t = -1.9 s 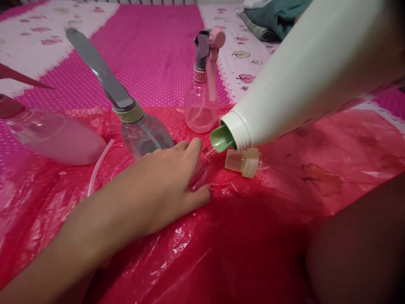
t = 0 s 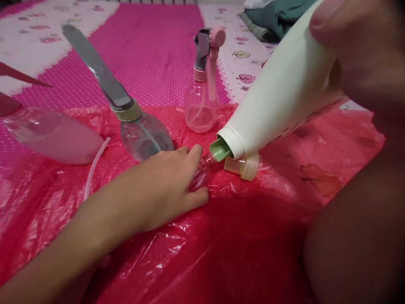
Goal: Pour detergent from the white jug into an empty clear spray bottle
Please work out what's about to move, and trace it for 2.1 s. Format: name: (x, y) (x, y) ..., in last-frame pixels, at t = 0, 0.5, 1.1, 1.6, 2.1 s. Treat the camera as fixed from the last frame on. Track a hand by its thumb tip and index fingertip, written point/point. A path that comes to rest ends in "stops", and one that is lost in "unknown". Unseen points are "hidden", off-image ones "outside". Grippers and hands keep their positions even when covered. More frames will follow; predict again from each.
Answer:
white detergent jug: hidden hidden (279, 75) (282, 71) (275, 68)
left hand: (202, 184)/(196, 172) (201, 185)/(196, 174) (197, 187)/(193, 178) (194, 185)/(188, 179) (197, 186)/(196, 174)

